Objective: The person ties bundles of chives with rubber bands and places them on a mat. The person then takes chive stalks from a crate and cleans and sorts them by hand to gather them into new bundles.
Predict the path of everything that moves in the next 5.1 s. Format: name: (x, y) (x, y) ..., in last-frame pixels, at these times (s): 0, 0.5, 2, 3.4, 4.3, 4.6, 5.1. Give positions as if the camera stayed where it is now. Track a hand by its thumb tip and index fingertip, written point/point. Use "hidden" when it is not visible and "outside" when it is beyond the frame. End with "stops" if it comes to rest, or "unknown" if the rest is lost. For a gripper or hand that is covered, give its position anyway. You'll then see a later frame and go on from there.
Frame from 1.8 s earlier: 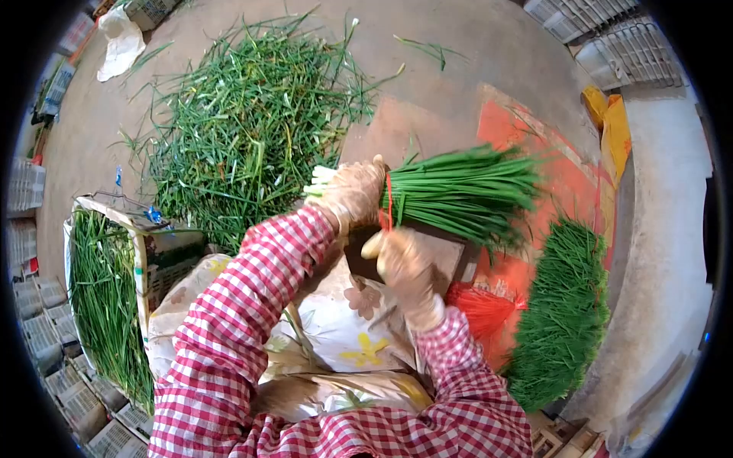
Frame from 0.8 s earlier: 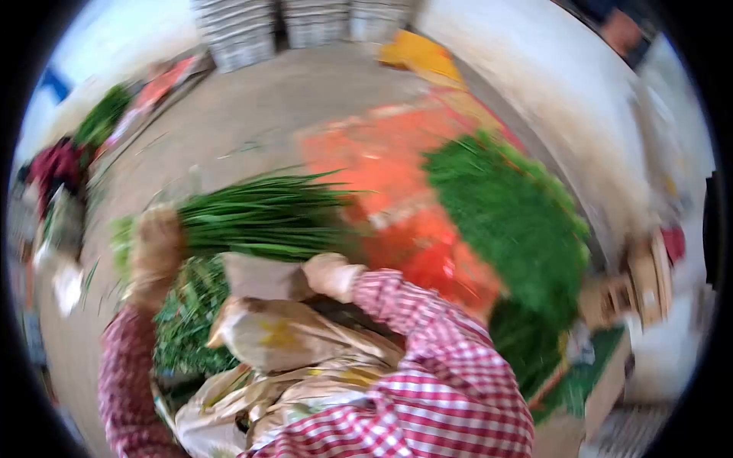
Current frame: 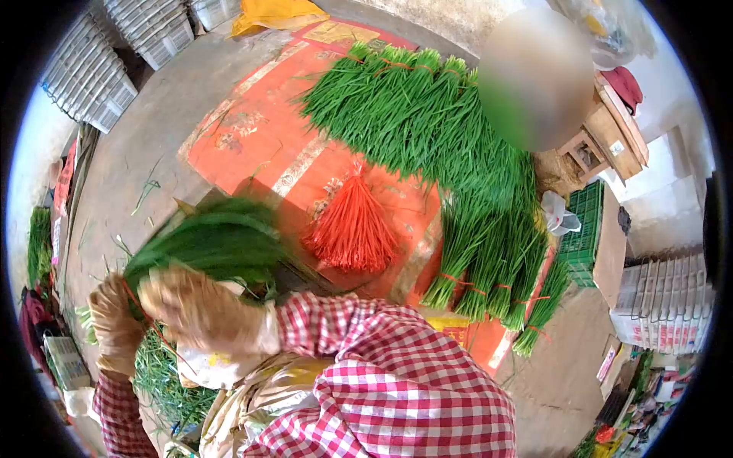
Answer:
tied bundle of green chives: (189, 254) (238, 176) (461, 239) (461, 239) hidden hidden hidden
bunch of red ties: (353, 223) (353, 223) (353, 223) (274, 264) (264, 316) hidden hidden
single red tie: hidden hidden hidden hidden (190, 297) (167, 305) (191, 255)
left hand: (140, 308)/(111, 270) (191, 265)/(175, 224) (140, 306)/(138, 297) (250, 280)/(265, 278) (208, 301)/(220, 300) (169, 331)/(172, 323) outside
right hand: (183, 355)/(147, 300) (233, 189)/(223, 189) (405, 210)/(410, 210) (268, 238)/(266, 238) (186, 315)/(190, 318) (160, 266)/(167, 272) (156, 226)/(162, 223)

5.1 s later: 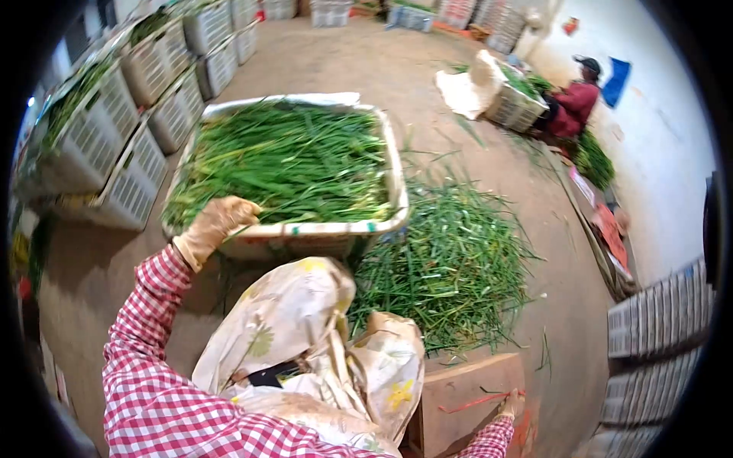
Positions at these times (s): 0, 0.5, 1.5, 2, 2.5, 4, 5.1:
single red tie: (475, 402) (490, 396) stops
loose handful of green chives: hidden hidden (278, 209) (275, 215) (291, 211) (362, 64) (447, 412)
left hand: (252, 207)/(255, 212) (220, 262)/(228, 270) (320, 224)/(315, 189) (309, 203)/(312, 197) (306, 223)/(316, 193) (350, 118)/(371, 70) (472, 384)/(478, 393)
right hand: (519, 388)/(515, 391) (496, 328)/(503, 331) (370, 227)/(374, 219) (366, 223)/(366, 213) (373, 227)/(390, 212) (324, 80)/(345, 61) (483, 372)/(473, 373)

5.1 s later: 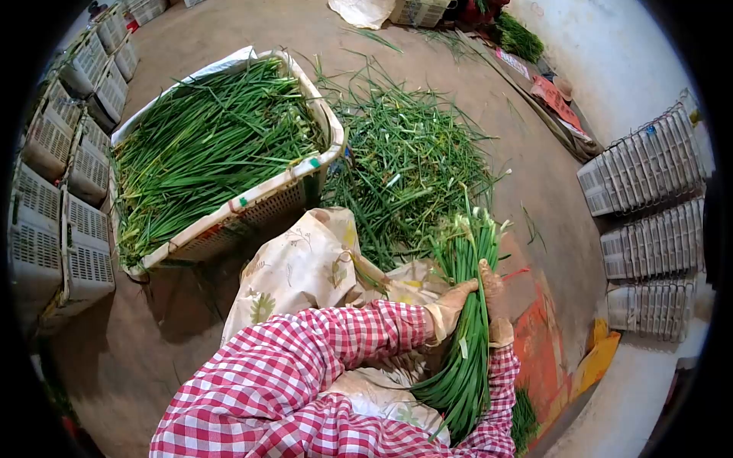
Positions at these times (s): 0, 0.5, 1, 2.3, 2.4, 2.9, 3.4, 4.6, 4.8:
loose handful of green chives: (470, 315) (457, 326) (455, 286) (325, 178) (288, 219) (275, 305) (274, 295) (263, 304) (259, 303)
left hand: (481, 279)/(490, 285) (471, 280)/(485, 288) (414, 239)/(435, 246) (287, 264)/(312, 227) (242, 309)/(275, 240) (252, 362)/(260, 355) (261, 359)/(268, 346) (239, 352)/(252, 327) (233, 350)/(247, 321)
right hand: (487, 263)/(476, 268) (485, 278)/(467, 292) (408, 272)/(416, 267) (436, 254)/(371, 209) (449, 248)/(364, 197) (401, 180)/(382, 194) (339, 255)/(342, 235) (337, 271)/(332, 267) (407, 192)/(397, 177)

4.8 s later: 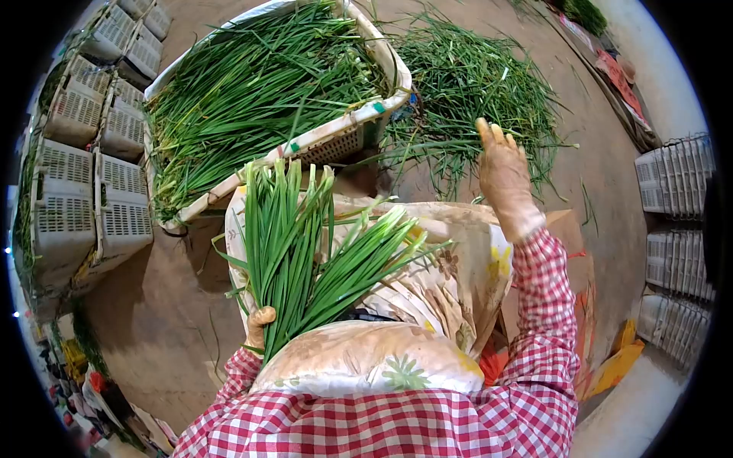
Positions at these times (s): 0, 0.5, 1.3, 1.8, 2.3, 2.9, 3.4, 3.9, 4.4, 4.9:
loose handful of green chives: (307, 261) (302, 259) (299, 265) (320, 258) (347, 262) (334, 253) (319, 258) (333, 247) (336, 250) (322, 256)
left hand: (274, 314)/(292, 280) (263, 315)/(288, 279) (270, 321)/(282, 279) (285, 333)/(299, 279) (318, 336)/(325, 307) (288, 296)/(308, 280) (281, 305)/(302, 274) (308, 318)/(314, 275) (312, 329)/(319, 270) (300, 311)/(305, 279)
right hand: (484, 151)/(474, 132) (396, 224)/(398, 216) (506, 178)/(502, 168) (415, 171)/(408, 158) (371, 121)/(341, 144) (415, 149)/(412, 141) (388, 224)/(383, 216) (393, 189)/(384, 179) (374, 201)/(369, 191) (434, 149)/(428, 135)

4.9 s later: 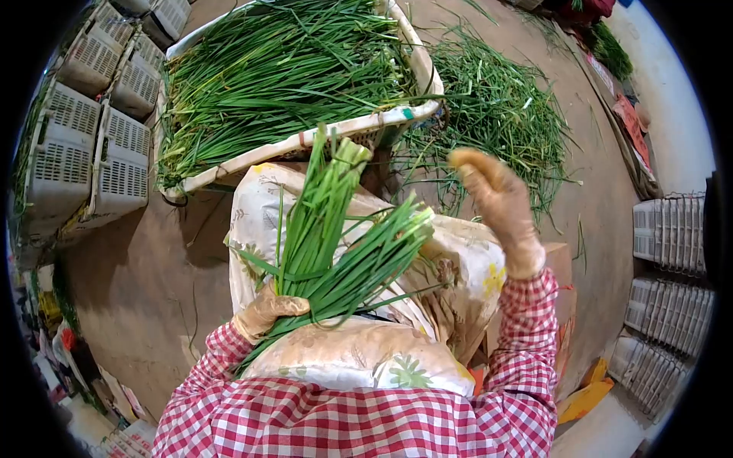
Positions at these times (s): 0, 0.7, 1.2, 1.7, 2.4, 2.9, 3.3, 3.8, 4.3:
loose handful of green chives: (332, 252) (324, 253) (328, 247) (363, 255) (373, 256) (371, 248) (361, 256) stops
left hand: (303, 304)/(310, 272) (300, 292)/(310, 260) (306, 310)/(313, 262) (326, 309)/(336, 293) (332, 277)/(338, 275) (328, 263)/(334, 261) (338, 262)/(342, 258) (323, 271)/(328, 264) (316, 295)/(323, 287)
right hand: (466, 170)/(460, 154) (423, 235)/(420, 207) (395, 256)/(398, 241) (464, 196)/(464, 181) (431, 172)/(452, 187) (461, 203)/(442, 187) (418, 256)/(397, 232) (423, 220)/(414, 212) (518, 204)/(504, 201)

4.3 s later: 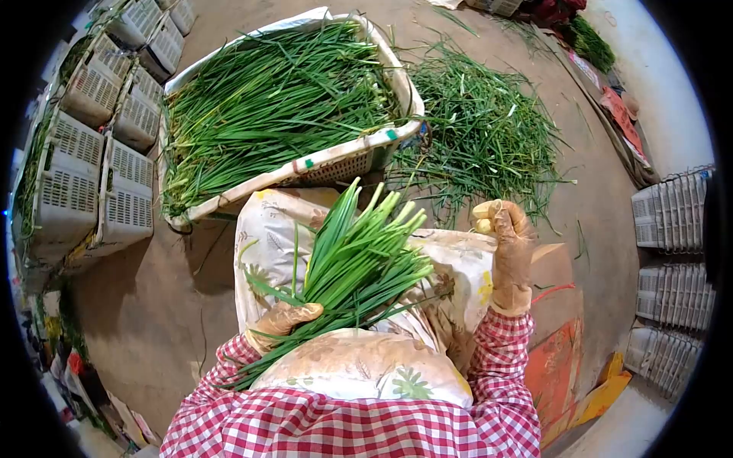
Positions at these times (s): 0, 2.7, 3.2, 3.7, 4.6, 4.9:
loose handful of green chives: (353, 269) hidden hidden (336, 270) (355, 261) (342, 258)
right hand: (496, 207)/(484, 206) (423, 217)/(420, 217) (399, 224)/(392, 219) (419, 264)/(388, 272) (409, 200)/(376, 201) (460, 190)/(449, 176)

